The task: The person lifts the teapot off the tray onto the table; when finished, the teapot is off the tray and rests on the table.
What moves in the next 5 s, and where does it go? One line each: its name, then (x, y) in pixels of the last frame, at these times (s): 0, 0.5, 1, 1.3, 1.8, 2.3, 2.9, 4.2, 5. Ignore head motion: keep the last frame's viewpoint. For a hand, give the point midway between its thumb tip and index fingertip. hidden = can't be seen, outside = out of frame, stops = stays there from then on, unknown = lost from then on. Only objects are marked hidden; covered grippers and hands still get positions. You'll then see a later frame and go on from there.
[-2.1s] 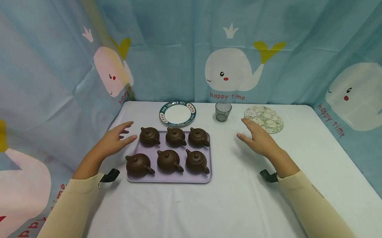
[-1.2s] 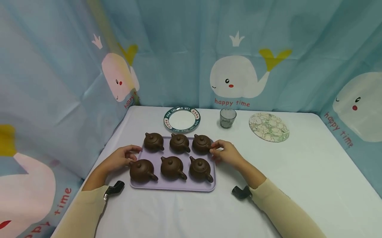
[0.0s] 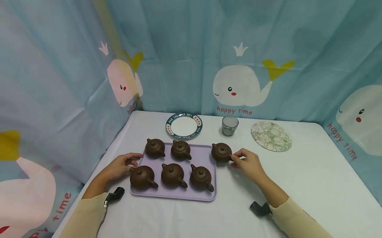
brown clay teapot: (221, 152) (232, 155) stops
brown clay teapot: (201, 178) (201, 178) (201, 178) (201, 178) (201, 178) (201, 178) (201, 176) (244, 149) (263, 154)
right hand: (229, 158) (240, 161) (240, 161) (242, 159) (224, 169) (206, 183) (207, 182) (255, 154) (273, 159)

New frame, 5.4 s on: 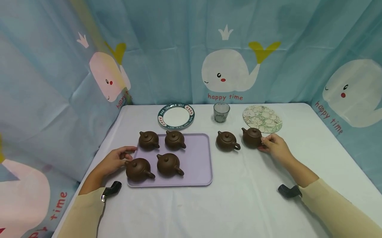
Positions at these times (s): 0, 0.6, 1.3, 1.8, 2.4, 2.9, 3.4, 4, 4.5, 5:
brown clay teapot: (168, 164) (168, 164) (168, 164) (168, 164) (168, 164) (168, 163) (177, 162) (220, 142) (258, 134) (281, 137)
right hand: (261, 141) (261, 141) (227, 144) (183, 168) (172, 172) (176, 168) (188, 164) (232, 147) (273, 138) (297, 143)

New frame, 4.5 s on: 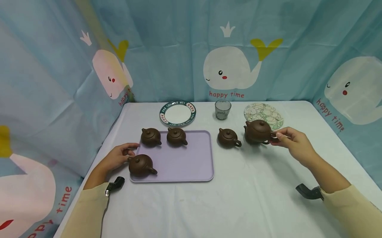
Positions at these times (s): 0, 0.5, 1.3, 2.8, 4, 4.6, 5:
brown clay teapot: (258, 131) (282, 134) (286, 138) stops
brown clay teapot: (176, 137) (176, 137) (176, 137) (176, 137) (176, 137) (178, 140) (193, 144)
right hand: (273, 135) (298, 140) (300, 144) (231, 133) (179, 141) (185, 141) (201, 147)

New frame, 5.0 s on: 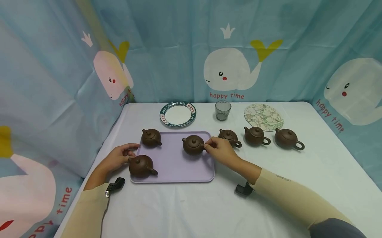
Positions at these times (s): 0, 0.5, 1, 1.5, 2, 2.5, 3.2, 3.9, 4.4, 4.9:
brown clay teapot: (193, 145) (214, 158) (228, 164) stops
brown clay teapot: (141, 166) (141, 166) (141, 166) (141, 166) (141, 166) (141, 166) (141, 166) (141, 165) (146, 164) (167, 161)
right hand: (201, 147) (224, 162) (238, 168) (240, 170) (232, 157) (177, 168) (146, 174) (145, 172) (152, 169) (173, 166)

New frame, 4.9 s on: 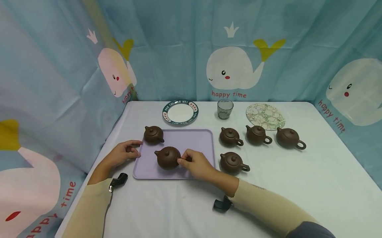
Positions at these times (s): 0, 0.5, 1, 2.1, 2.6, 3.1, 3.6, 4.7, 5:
brown clay teapot: (169, 158) (191, 155) (221, 150) (261, 159) stops
right hand: (175, 163) (200, 160) (231, 157) (272, 167) (272, 167) (273, 156) (231, 143) (160, 137) (156, 136)

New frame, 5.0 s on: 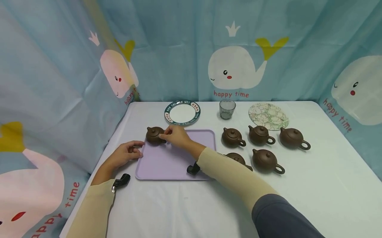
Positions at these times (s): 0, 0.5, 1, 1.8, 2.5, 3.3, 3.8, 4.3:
brown clay teapot: (155, 136) (155, 136) (155, 137) (181, 138) (220, 141) (278, 148) (299, 157) (301, 164)
right hand: (158, 136) (157, 140) (159, 138) (187, 139) (231, 143) (291, 155) (312, 166) (314, 173)

